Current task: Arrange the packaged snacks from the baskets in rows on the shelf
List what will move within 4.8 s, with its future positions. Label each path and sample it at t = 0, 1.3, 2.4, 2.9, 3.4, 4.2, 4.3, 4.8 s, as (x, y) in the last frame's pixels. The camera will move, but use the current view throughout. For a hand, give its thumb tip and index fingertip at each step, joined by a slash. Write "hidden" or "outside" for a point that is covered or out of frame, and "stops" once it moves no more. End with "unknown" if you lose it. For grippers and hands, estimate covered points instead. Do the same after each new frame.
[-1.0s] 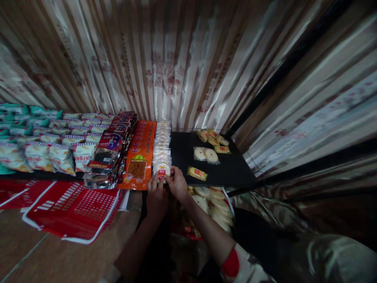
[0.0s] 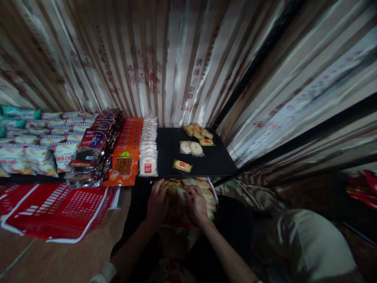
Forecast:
white round rice cracker pack: hidden (181, 174) (164, 128) stops
left hand: (163, 194)/(168, 187) (176, 182)/(177, 180) unknown
right hand: (188, 192)/(184, 188) (190, 176)/(190, 170) (169, 127)/(169, 127) (169, 128)/(169, 126) (173, 135)/(171, 132) (193, 197)/(189, 194) (191, 205)/(185, 199) (193, 193)/(189, 195)

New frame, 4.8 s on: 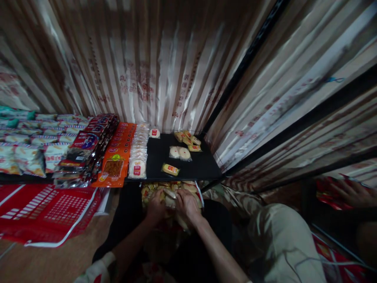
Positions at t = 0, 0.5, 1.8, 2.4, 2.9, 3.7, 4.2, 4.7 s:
white round rice cracker pack: (170, 197) (170, 188) (158, 142) (156, 136) stops
white round rice cracker pack: (185, 154) (185, 154) (185, 154) (185, 154) (185, 154) (184, 150) (186, 151) (177, 157)
left hand: (162, 202)/(164, 191) (162, 188)/(163, 187) (162, 150)/(160, 146) (159, 141)/(161, 140) (159, 140)/(160, 138) (168, 151)/(170, 149) (170, 159)/(173, 156) (172, 155)/(172, 150)
right hand: (178, 194)/(175, 196) (176, 181)/(174, 180) (163, 143)/(162, 145) (160, 138)/(159, 137) (160, 137)/(160, 136) (177, 150)/(178, 146) (189, 158)/(186, 149) (180, 153)/(174, 147)

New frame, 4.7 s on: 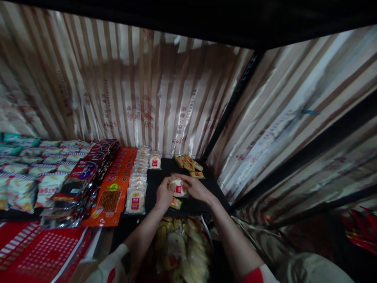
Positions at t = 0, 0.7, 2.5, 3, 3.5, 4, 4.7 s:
white round rice cracker pack: (178, 188) (166, 177) (155, 163) stops
white round rice cracker pack: (177, 177) (177, 177) (177, 177) (174, 180) (176, 176) (170, 180) (164, 174)
left hand: (173, 185)/(172, 179) (160, 179)/(160, 178) (159, 173)/(160, 167) (167, 184)/(168, 180) (167, 192)/(167, 185) (163, 184)/(162, 177) unknown
right hand: (181, 183)/(174, 177) (170, 178)/(173, 175) (162, 164)/(163, 158) (176, 176)/(175, 176) (178, 181)/(176, 176) (174, 178)/(170, 175) (167, 176)/(168, 175)

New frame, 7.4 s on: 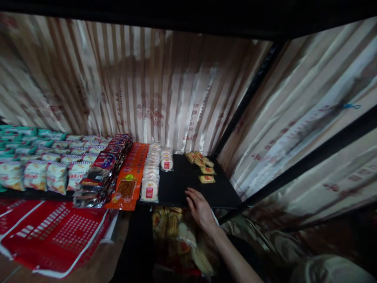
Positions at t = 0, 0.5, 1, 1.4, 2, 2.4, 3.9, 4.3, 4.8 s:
white round rice cracker pack: (186, 234) (186, 234) (186, 234) (186, 234) (184, 231) (185, 237) (180, 205) (177, 182) (169, 172)
right hand: (189, 199)/(184, 194) (205, 249)/(199, 238) (204, 260)/(198, 257) (197, 260)/(195, 251) (190, 235)/(188, 237) (189, 233)/(190, 238) (186, 206)/(185, 202) (180, 183)/(180, 182) (173, 173)/(172, 173)

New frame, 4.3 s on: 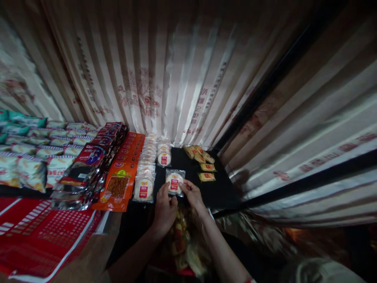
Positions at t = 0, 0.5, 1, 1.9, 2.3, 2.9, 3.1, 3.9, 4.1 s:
white round rice cracker pack: (175, 182) (166, 169) (165, 165) stops
white round rice cracker pack: hidden hidden hidden hidden (198, 255) (197, 254) (195, 253) (175, 229) (173, 221)
left hand: (172, 197)/(170, 183) (170, 180)/(168, 172) (168, 178)/(166, 170) (174, 196)/(178, 193) (189, 260)/(196, 258) outside/(198, 278) (192, 282)/(195, 272) (170, 223)/(169, 219) (167, 217)/(167, 214)
right hand: (179, 183)/(179, 181) (170, 169)/(170, 169) (170, 166)/(170, 164) (185, 194)/(183, 189) (203, 251)/(199, 238) (204, 243)/(199, 243) (197, 239)/(195, 243) (187, 219)/(186, 221) (181, 220)/(181, 219)

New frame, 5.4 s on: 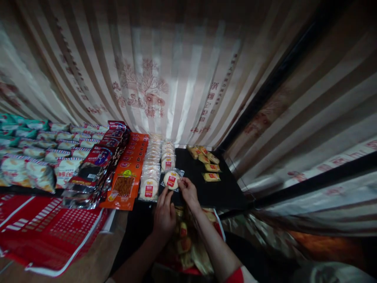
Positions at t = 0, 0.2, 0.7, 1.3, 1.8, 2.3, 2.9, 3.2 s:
white round rice cracker pack: (172, 179) (170, 176) (169, 172) stops
left hand: (171, 204)/(173, 192) (172, 202)/(173, 190) (173, 200)/(175, 187) (175, 199)/(176, 187) (176, 202)/(178, 189) (176, 204)/(181, 194) stops
right hand: (178, 180)/(178, 181) (177, 175)/(175, 176) (175, 170)/(175, 171) stops

